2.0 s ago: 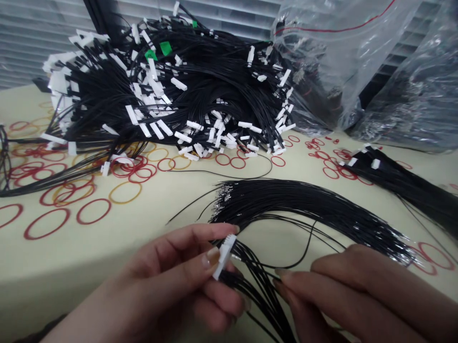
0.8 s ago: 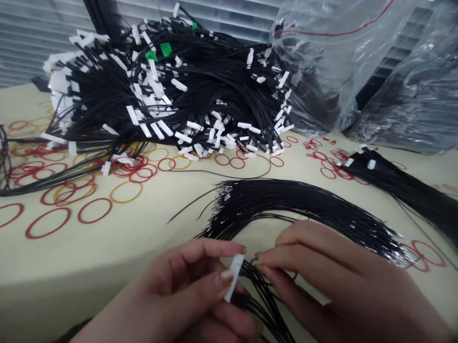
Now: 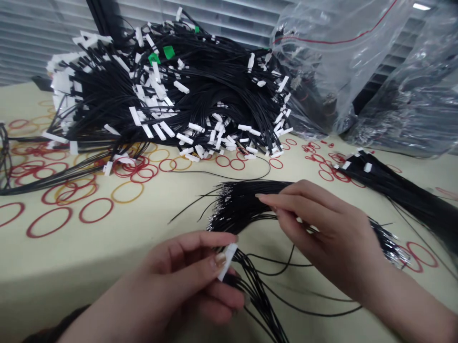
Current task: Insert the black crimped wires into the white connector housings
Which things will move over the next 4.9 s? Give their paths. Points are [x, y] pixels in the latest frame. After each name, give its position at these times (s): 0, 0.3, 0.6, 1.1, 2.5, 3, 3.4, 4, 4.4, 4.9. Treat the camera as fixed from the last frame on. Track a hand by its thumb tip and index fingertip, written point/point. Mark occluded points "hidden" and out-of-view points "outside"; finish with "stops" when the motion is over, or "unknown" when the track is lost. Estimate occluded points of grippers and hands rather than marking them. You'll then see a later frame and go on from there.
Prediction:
white connector housing with black wires: [227, 262] [224, 253] [223, 252] [229, 259] [231, 257] [232, 255] [234, 258] [235, 261] [231, 254] [235, 272]
black crimped wire: [260, 199] [270, 219] [274, 219] [264, 256] [262, 269] [266, 276] [263, 275] [255, 279] [249, 274] hidden
left hand: [233, 260]/[233, 244] [226, 250]/[224, 222] [225, 254]/[217, 217] [234, 261]/[240, 237] [231, 258]/[245, 247] [232, 255]/[247, 242] [237, 258]/[247, 244] [237, 257]/[251, 246] [231, 257]/[233, 244] [239, 272]/[239, 256]
right hand: [279, 211]/[262, 200] [294, 231]/[274, 222] [295, 230]/[282, 216] [277, 262]/[263, 246] [280, 273]/[278, 273] [282, 277]/[282, 293] [273, 281]/[275, 292] [269, 280]/[279, 300] [265, 280]/[268, 302] [243, 207]/[237, 205]

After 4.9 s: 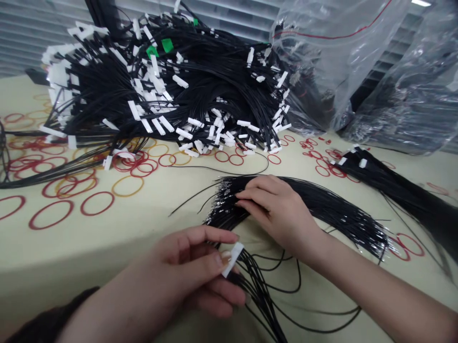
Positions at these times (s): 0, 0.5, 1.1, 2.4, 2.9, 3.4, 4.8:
white connector housing with black wires: [233, 259] [231, 256] [221, 231] [227, 238] [228, 237] [229, 237] [231, 240]
black crimped wire: hidden [239, 197] [255, 216] [256, 246] [259, 245] [259, 250] [253, 254]
left hand: [237, 259]/[237, 245] [234, 255]/[235, 243] [217, 241]/[214, 223] [229, 238]/[236, 230] [227, 238]/[238, 228] [227, 240]/[240, 230] [231, 240]/[243, 230]
right hand: [241, 200]/[235, 199] [247, 203]/[241, 202] [275, 224]/[265, 219] [275, 256]/[269, 258] [280, 250]/[277, 259] [273, 257]/[275, 267] [268, 258]/[263, 269]

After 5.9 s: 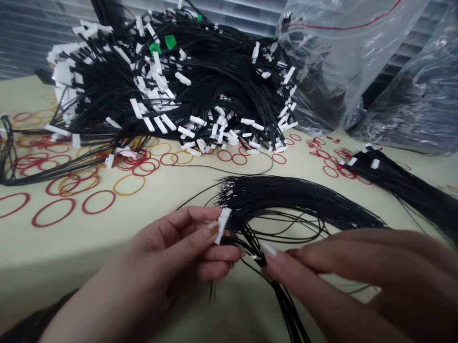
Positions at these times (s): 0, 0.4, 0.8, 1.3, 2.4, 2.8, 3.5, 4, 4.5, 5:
white connector housing with black wires: [223, 226] [228, 238] [233, 243] [237, 245] [240, 252] [241, 252] [235, 306] [229, 288] [223, 247] [223, 247]
black crimped wire: [260, 260] [252, 261] [255, 262] [258, 263] [253, 267] [251, 267] hidden hidden hidden hidden
black crimped wire: hidden hidden hidden hidden hidden hidden hidden [249, 196] [263, 222] [280, 215]
left hand: [223, 234]/[222, 215] [233, 240]/[236, 231] [233, 247]/[239, 237] [239, 250]/[243, 237] [241, 259]/[242, 244] [238, 256]/[240, 241] [246, 298]/[248, 286] [242, 278]/[243, 278] [231, 242]/[232, 234] [236, 243]/[229, 231]
right hand: [306, 274]/[278, 264] [265, 285]/[257, 274] [277, 283]/[261, 277] [270, 275]/[265, 279] [283, 285]/[256, 288] [278, 284]/[257, 293] [243, 201]/[236, 200] [264, 203]/[252, 199] [273, 225]/[263, 227] [287, 218]/[287, 220]

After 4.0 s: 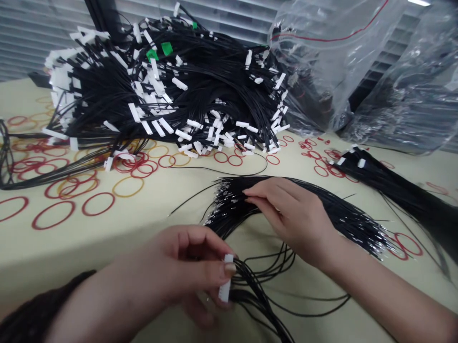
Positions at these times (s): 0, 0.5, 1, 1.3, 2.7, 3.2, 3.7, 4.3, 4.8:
white connector housing with black wires: [226, 278] [221, 242] [221, 242] [221, 241] hidden hidden [234, 254] stops
black crimped wire: [245, 195] [257, 218] [272, 210] [265, 256] [255, 258] [249, 262] [246, 262] [253, 262] [252, 264]
left hand: [238, 269]/[239, 270] [228, 237]/[229, 230] [232, 238]/[227, 227] [229, 241]/[226, 230] unknown
right hand: [258, 201]/[248, 198] [266, 220]/[257, 222] [277, 213]/[278, 215] [279, 252]/[287, 269] [269, 261]/[278, 286] [261, 265]/[267, 284] [255, 259]/[266, 278] [262, 266]/[268, 271] [261, 264]/[273, 279]

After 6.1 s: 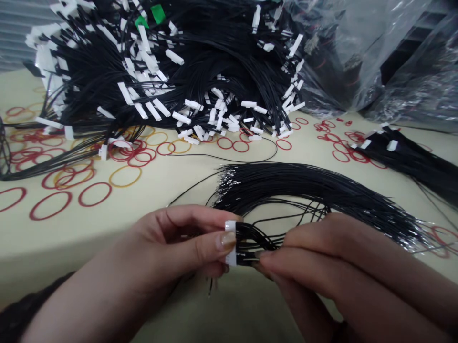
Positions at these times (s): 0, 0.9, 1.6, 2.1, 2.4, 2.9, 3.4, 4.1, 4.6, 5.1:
white connector housing with black wires: [230, 243] [231, 247] [231, 248] [231, 246] [230, 245] [228, 242] [228, 240] [226, 239] [227, 246] [220, 252]
black crimped wire: [255, 260] [256, 263] [253, 263] [247, 258] [251, 259] [245, 255] [250, 251] hidden hidden hidden
left hand: [224, 243]/[231, 227] [222, 244]/[230, 226] [225, 241]/[230, 224] [231, 247]/[233, 227] [230, 248]/[230, 225] [232, 243]/[226, 225] [232, 244]/[224, 224] [233, 237]/[230, 222] [233, 241]/[231, 223] [227, 234]/[231, 226]
right hand: [274, 267]/[267, 271] [295, 271]/[264, 271] [294, 276]/[255, 273] [272, 271]/[255, 276] [280, 270]/[277, 282] [274, 267]/[272, 284] [269, 266]/[263, 273] [276, 253]/[250, 225] [285, 249]/[264, 257] unknown

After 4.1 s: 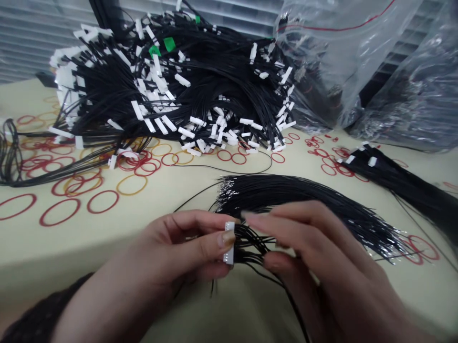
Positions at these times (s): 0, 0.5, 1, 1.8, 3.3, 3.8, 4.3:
white connector housing with black wires: [229, 243] [230, 249] [225, 253] [224, 250] [246, 251] [222, 234] [223, 251]
left hand: [236, 240]/[232, 228] [235, 244]/[233, 229] [231, 237]/[234, 231] [232, 236]/[234, 230] [238, 237]/[260, 234] [228, 225]/[242, 220] [230, 245]/[238, 238]
right hand: [271, 253]/[251, 229] [279, 250]/[261, 258] unknown

